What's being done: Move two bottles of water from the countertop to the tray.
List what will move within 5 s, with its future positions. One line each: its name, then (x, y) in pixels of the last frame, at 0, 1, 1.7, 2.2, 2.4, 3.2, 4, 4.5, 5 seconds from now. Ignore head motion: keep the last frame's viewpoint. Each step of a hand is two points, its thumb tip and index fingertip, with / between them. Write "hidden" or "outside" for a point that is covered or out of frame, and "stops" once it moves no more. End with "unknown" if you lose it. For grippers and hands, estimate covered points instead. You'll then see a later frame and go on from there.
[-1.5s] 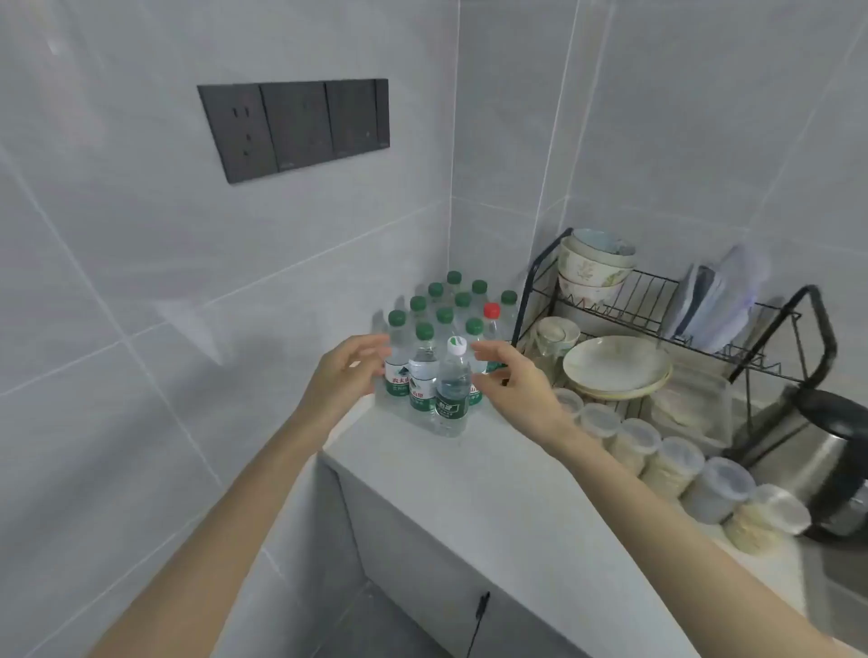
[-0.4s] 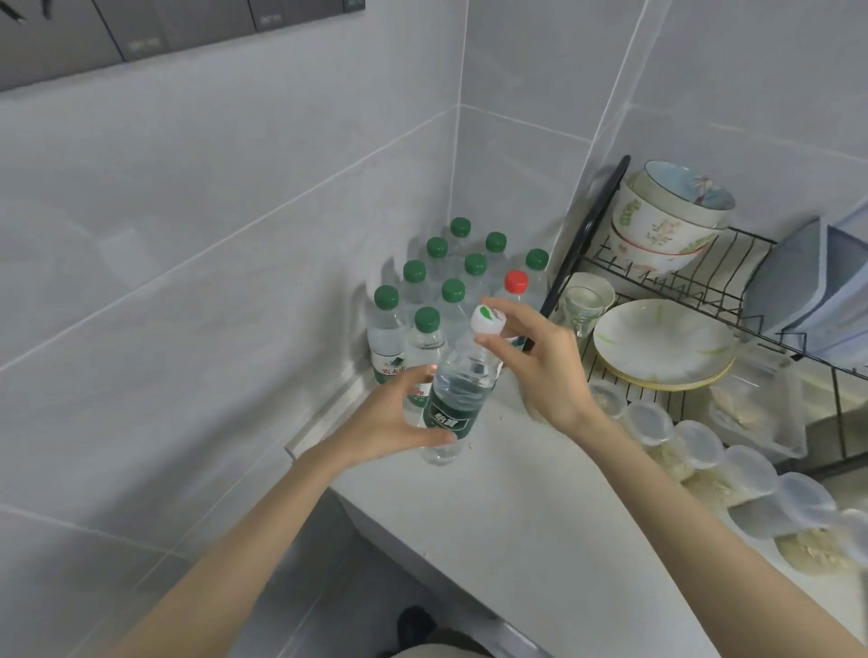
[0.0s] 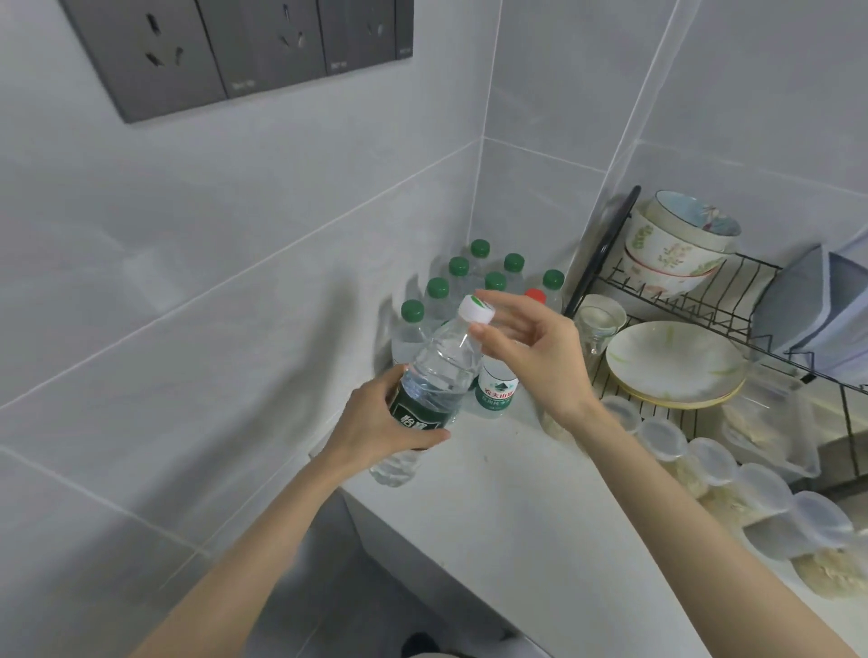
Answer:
white-capped water bottle: (430, 391) (352, 389) (437, 391) outside outside hidden hidden hidden hidden
green-capped water bottle: (442, 370) (440, 374) (560, 399) outside hidden hidden hidden hidden hidden
left hand: (449, 438)/(432, 383) (378, 430)/(355, 381) (458, 453)/(441, 386) outside unknown
right hand: (475, 325)/(476, 295) (418, 392)/(450, 365) (526, 402)/(578, 349) outside unknown

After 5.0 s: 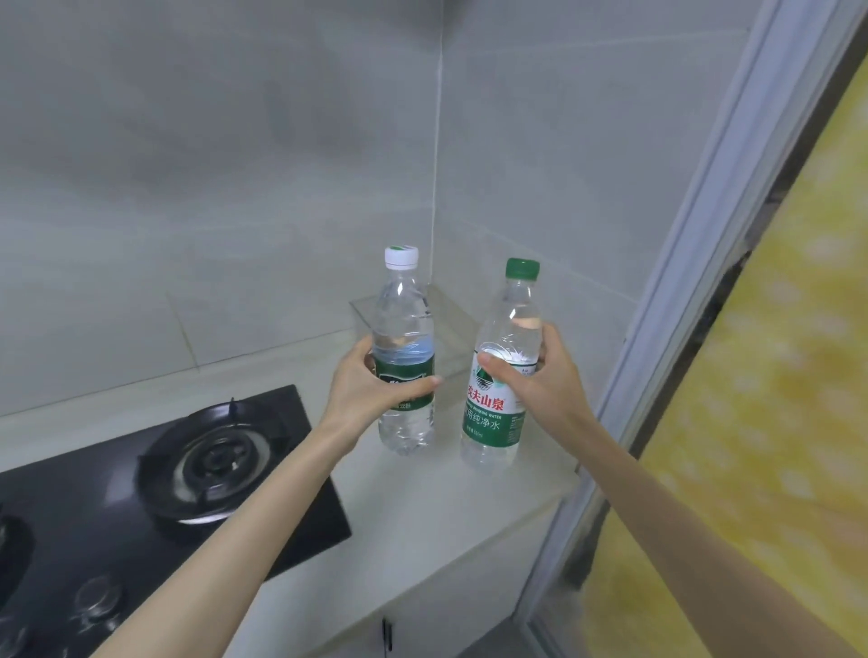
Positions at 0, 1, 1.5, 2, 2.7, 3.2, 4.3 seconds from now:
white-capped water bottle: (404, 350) (393, 271) (394, 291) (390, 312) (391, 313) (391, 313) (399, 303)
green-capped water bottle: (503, 366) (444, 270) (428, 294) (423, 307) (424, 303) (422, 295) (425, 309)
left hand: (438, 384)/(406, 344) (420, 284)/(386, 264) (413, 305)/(390, 287) (406, 323)/(387, 310) (372, 332)/(360, 324) (367, 333)/(366, 316) (366, 335)/(366, 317)
right hand: (477, 358)/(509, 328) (429, 277)/(448, 254) (417, 301)/(431, 281) (417, 315)/(425, 293) (420, 286)/(424, 284) (418, 280)/(422, 276) (396, 289)/(396, 282)

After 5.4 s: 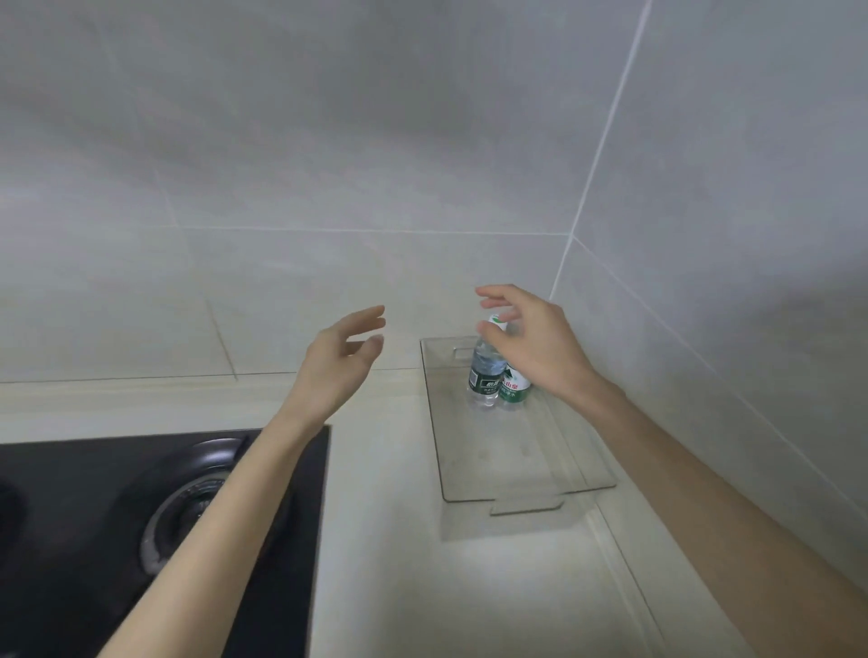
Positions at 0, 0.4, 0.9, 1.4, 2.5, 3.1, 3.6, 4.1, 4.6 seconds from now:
left hand: (379, 336)/(385, 305) (301, 421)/(324, 375) unknown
right hand: (478, 324)/(474, 290) (459, 407)/(446, 352) unknown

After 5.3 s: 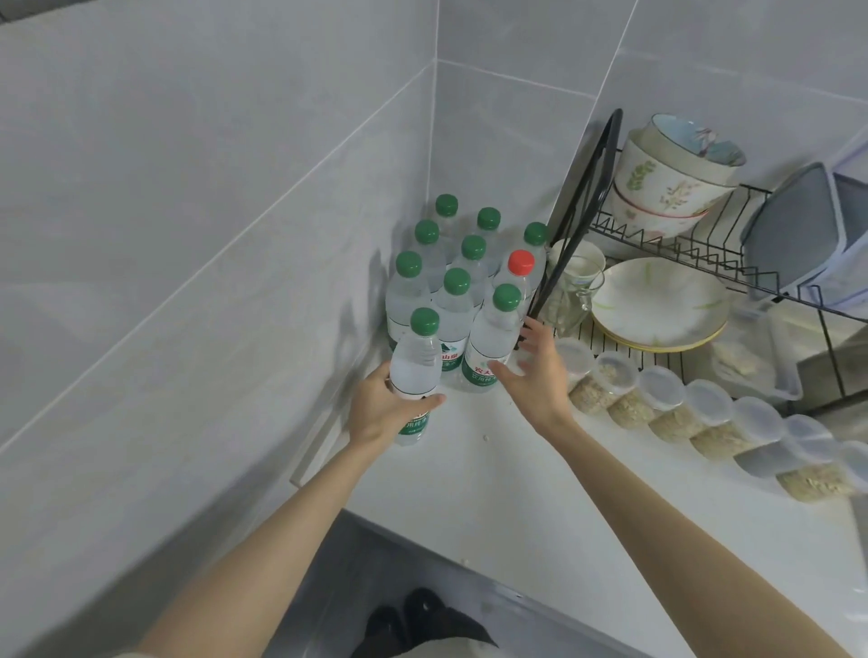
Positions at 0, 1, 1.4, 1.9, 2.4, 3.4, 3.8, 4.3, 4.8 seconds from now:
green-capped water bottle: (415, 374) (427, 376) (460, 367) (594, 443) outside hidden hidden hidden hidden
green-capped water bottle: (492, 338) (504, 353) (567, 382) (749, 542) outside hidden hidden hidden hidden
left hand: (443, 398)/(415, 376) (459, 401)/(423, 362) (496, 412)/(465, 358) (629, 529)/(613, 442) outside unknown
right hand: (490, 363)/(522, 321) (484, 384)/(520, 334) (540, 414)/(587, 356) (701, 566)/(807, 525) outside unknown

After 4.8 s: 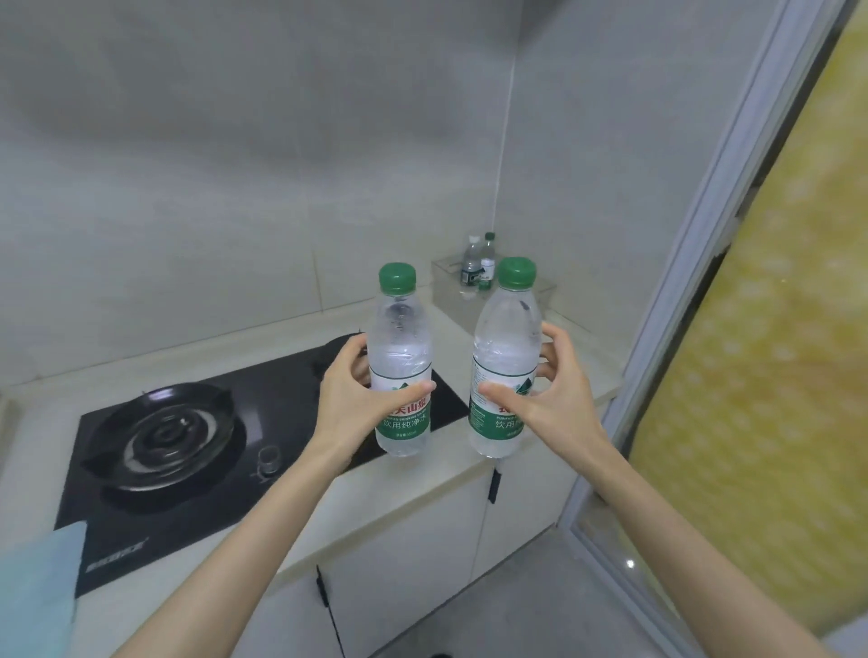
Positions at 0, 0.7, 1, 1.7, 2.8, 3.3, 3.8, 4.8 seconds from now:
green-capped water bottle: (400, 360) (468, 246) (476, 233) (468, 272) (479, 277) (470, 279) (453, 270) (453, 269)
green-capped water bottle: (506, 357) (535, 240) (531, 226) (502, 267) (505, 274) (505, 276) (504, 276) (498, 267)
left hand: (431, 391)/(394, 348) (490, 246)/(465, 229) (502, 230)/(473, 218) (492, 268)/(466, 258) (487, 255)/(481, 246) (475, 256)/(471, 251) (459, 247)/(455, 241) (458, 281)/(442, 268)
right hand: (481, 388)/(524, 324) (522, 247)/(544, 218) (523, 236)/(539, 210) (498, 270)/(507, 252) (502, 251)/(497, 245) stops

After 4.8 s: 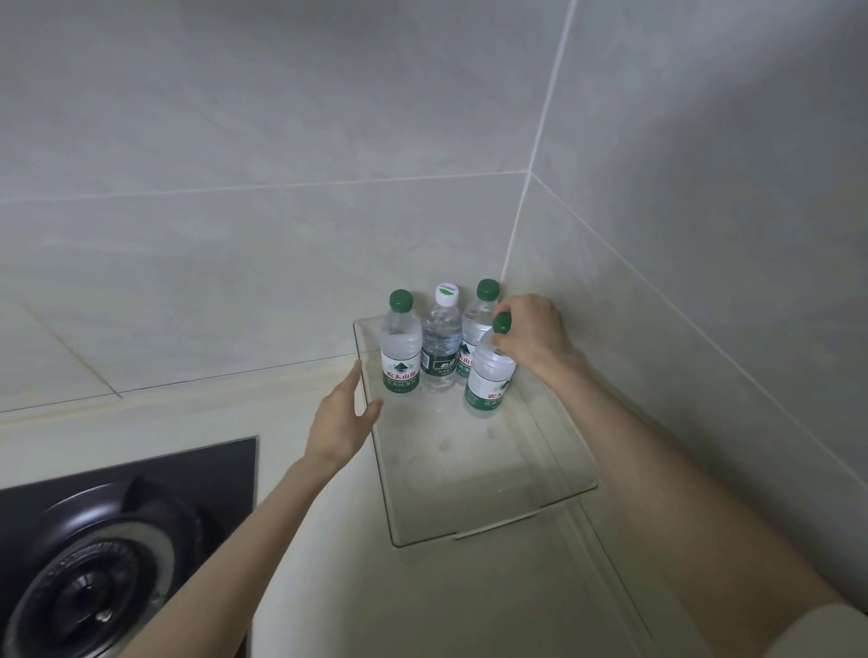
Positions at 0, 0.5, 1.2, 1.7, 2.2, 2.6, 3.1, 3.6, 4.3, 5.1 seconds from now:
green-capped water bottle: (491, 366) (490, 369) (490, 389) (490, 389) hidden hidden hidden hidden hidden hidden
left hand: (378, 398)/(357, 355) (370, 404)/(359, 367) outside unknown
right hand: (501, 339)/(494, 326) (503, 326)/(493, 287) outside unknown

